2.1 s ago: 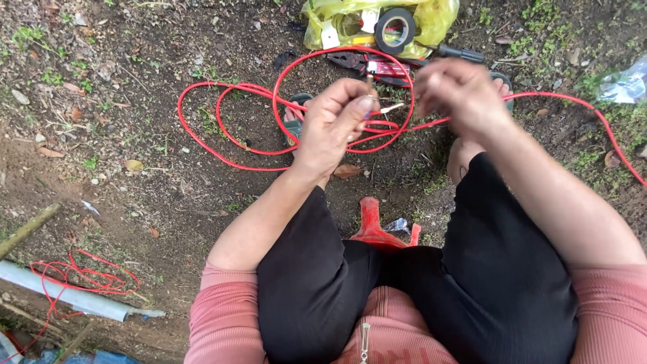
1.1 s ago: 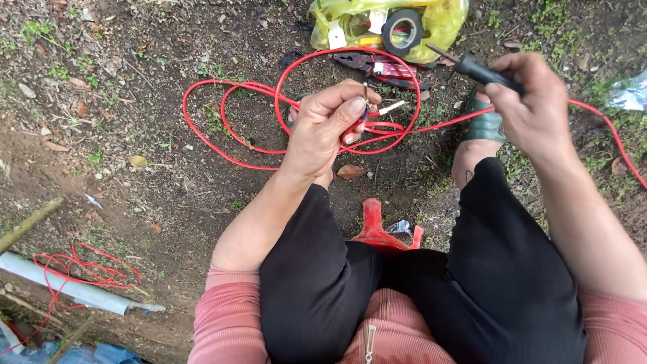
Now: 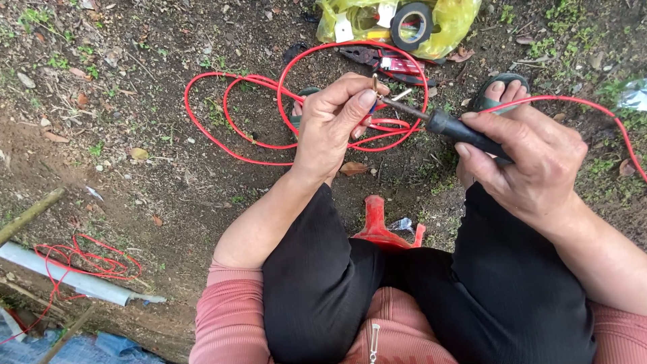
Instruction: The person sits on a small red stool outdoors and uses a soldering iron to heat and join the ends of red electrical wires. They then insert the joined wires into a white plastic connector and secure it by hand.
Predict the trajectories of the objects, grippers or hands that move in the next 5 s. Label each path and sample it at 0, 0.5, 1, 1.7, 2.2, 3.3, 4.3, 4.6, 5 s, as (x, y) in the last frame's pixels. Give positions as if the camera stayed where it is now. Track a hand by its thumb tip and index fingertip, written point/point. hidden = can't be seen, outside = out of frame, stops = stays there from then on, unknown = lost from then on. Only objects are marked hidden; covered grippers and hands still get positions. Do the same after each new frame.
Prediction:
left hand: (373, 96)/(385, 90) (373, 93)/(384, 88) (375, 93)/(386, 91) (376, 92)/(385, 90) (379, 93)/(387, 91) (378, 91)/(388, 90) (384, 93)/(391, 92) (385, 95)/(394, 96) (386, 97)/(389, 107)
right hand: (462, 140)/(473, 115) (456, 141)/(468, 119) (458, 138)/(477, 101) (454, 136)/(469, 101) (460, 126)/(471, 111) (458, 126)/(468, 117) (448, 134)/(458, 106) (448, 130)/(460, 112) (444, 130)/(452, 112)

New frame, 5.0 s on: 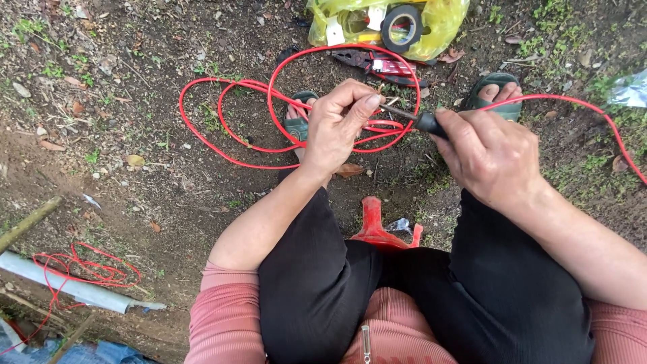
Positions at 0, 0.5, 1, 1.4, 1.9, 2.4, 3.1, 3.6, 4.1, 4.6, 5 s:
red cable with brass pins: (384, 123) (386, 123) (388, 124) (385, 125) (384, 123) (384, 123) (380, 124) (379, 150) (399, 146) (391, 138) (402, 149)
black-handled soldering iron: (428, 123) (421, 124) (423, 123) (416, 131) (425, 129) (429, 135) (469, 49) (461, 54) stops
left hand: (377, 98)/(380, 108) (373, 94)/(380, 105) (373, 97)/(380, 106) (373, 101)/(379, 107) (372, 102)/(385, 102) (375, 102)/(387, 104) (358, 84)/(352, 57) (401, 120)/(396, 87) (393, 112)/(394, 90) (384, 106)/(386, 101) (386, 109)/(387, 102)
right hand: (435, 130)/(442, 111) (428, 134)/(431, 115) (423, 133)/(431, 107) (418, 141)/(412, 123) (427, 136)/(430, 105) (425, 146)/(428, 123) (464, 63)/(478, 34) (380, 128)/(367, 130) (393, 133)/(379, 152) (391, 144)/(378, 160) (398, 136)/(381, 153)

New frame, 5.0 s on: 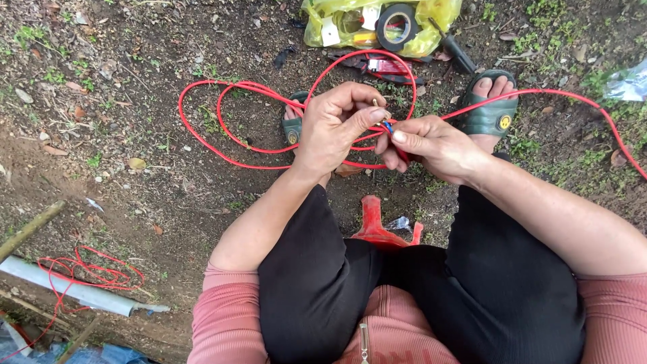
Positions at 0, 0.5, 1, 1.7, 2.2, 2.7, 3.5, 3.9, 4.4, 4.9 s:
red cable with brass pins: (396, 147) (401, 153) (392, 129) (395, 126) (397, 126) (393, 125) (404, 164) (405, 159) (388, 155) (385, 154)
white plastic plug housing: (371, 17) (371, 17) (371, 17) (371, 17) (371, 17) (371, 17) hidden hidden (411, 86) (411, 86)
left hand: (379, 107)/(380, 100) (375, 100)/(379, 70) (390, 127)/(389, 84) (379, 120)/(378, 91) (377, 119)/(380, 96) (386, 105)/(386, 100) (381, 28)/(372, 12) (380, 14)/(369, 29) (407, 97)/(416, 77) (401, 105)/(407, 69)
right hand: (393, 133)/(377, 151) (392, 138)/(383, 149) (384, 136)/(386, 137) (389, 128)/(393, 129) (391, 127)/(394, 127) (387, 128)/(384, 135) (434, 98)/(427, 104) (431, 105)/(428, 104) (410, 117)/(420, 121) (411, 114)/(418, 119)

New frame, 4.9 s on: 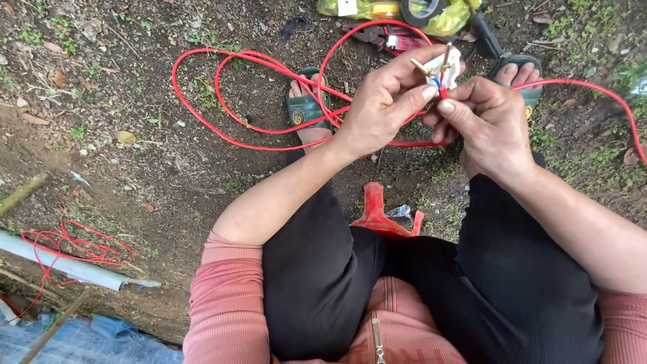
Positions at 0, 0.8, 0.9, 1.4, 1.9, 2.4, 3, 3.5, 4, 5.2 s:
red cable with brass pins: (406, 144) (415, 152) (416, 156) (415, 145) (416, 143) (417, 148) (420, 155) (422, 150) (408, 138) (411, 139)
white plastic plug housing: (445, 68) (440, 68) (439, 69) (436, 70) (440, 74) (441, 87) (446, 103) (449, 103) (427, 66) (434, 77)
left hand: (434, 90)/(445, 48) (437, 88)/(449, 50) (434, 87)/(446, 51) (433, 85)/(444, 50) (443, 98)/(446, 57) (448, 100)/(449, 81) (455, 123)/(458, 101) (452, 123)/(463, 93) (430, 77)/(436, 45) (439, 89)/(445, 60)
right hand: (440, 101)/(446, 107) (450, 99)/(440, 112) (450, 100)/(441, 116) (444, 106)/(451, 114) (445, 104)/(451, 112) (432, 114)/(441, 120) (457, 106)/(463, 95) (473, 95)/(472, 62) (422, 127)/(424, 124) (423, 125)/(422, 116)

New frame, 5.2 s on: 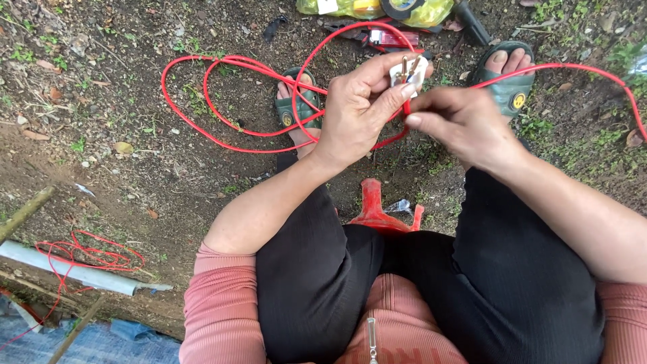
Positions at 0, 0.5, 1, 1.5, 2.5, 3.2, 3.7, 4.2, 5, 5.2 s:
red cable with brass pins: (394, 138) (404, 134) (389, 120) (390, 120) (330, 113) (387, 122) (390, 117) (328, 110) stops
white plastic plug housing: (408, 74) (416, 93) (426, 97) (420, 99) (403, 98) (415, 86) (415, 82) (409, 89) (407, 95) (401, 102)
left hand: (415, 87)/(419, 56) (425, 109)/(431, 77) (432, 114)/(439, 81) (430, 115)/(438, 86) (421, 107)/(428, 82) (408, 88)/(427, 71) (412, 81)/(432, 65) (423, 108)/(433, 70) (425, 104)/(428, 82) (416, 110)/(425, 90)
right hand: (407, 122)/(406, 112) (428, 83)/(444, 83) (455, 85)/(460, 85) (452, 89)/(452, 90) (441, 91)/(436, 89) (437, 78)/(439, 80) (436, 83)/(433, 82) (439, 83)/(438, 80) (432, 94)/(438, 61) (409, 98)/(418, 85)

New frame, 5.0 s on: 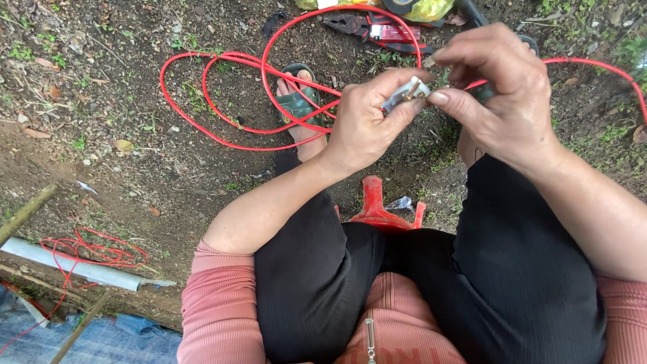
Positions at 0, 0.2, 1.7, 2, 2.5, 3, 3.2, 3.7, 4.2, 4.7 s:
red cable with brass pins: (328, 107) (328, 107) (395, 113) (394, 114) (400, 111) (399, 115) (394, 118) (390, 110) (386, 115) (414, 104)
white plastic plug housing: (406, 93) (401, 100) (411, 96) (411, 96) (419, 98) (417, 99) (411, 99) (405, 91) (402, 93) (404, 76)
left hand: (426, 102)/(428, 80) (417, 108)/(425, 88) (428, 107)/(429, 80) (423, 108)/(427, 82) (421, 109)/(431, 84) (427, 109)/(430, 87) (425, 112)/(429, 90) (420, 101)/(422, 77) (417, 109)/(416, 80) (409, 83)/(422, 66)
right hand: (433, 92)/(438, 58) (409, 96)/(418, 82) (432, 77)/(448, 83) (428, 81)/(447, 89) (439, 94)/(458, 99) (434, 83)/(454, 89) (431, 82)/(445, 83) (427, 74)/(443, 78) (417, 78)/(439, 74) (413, 62)/(433, 40)

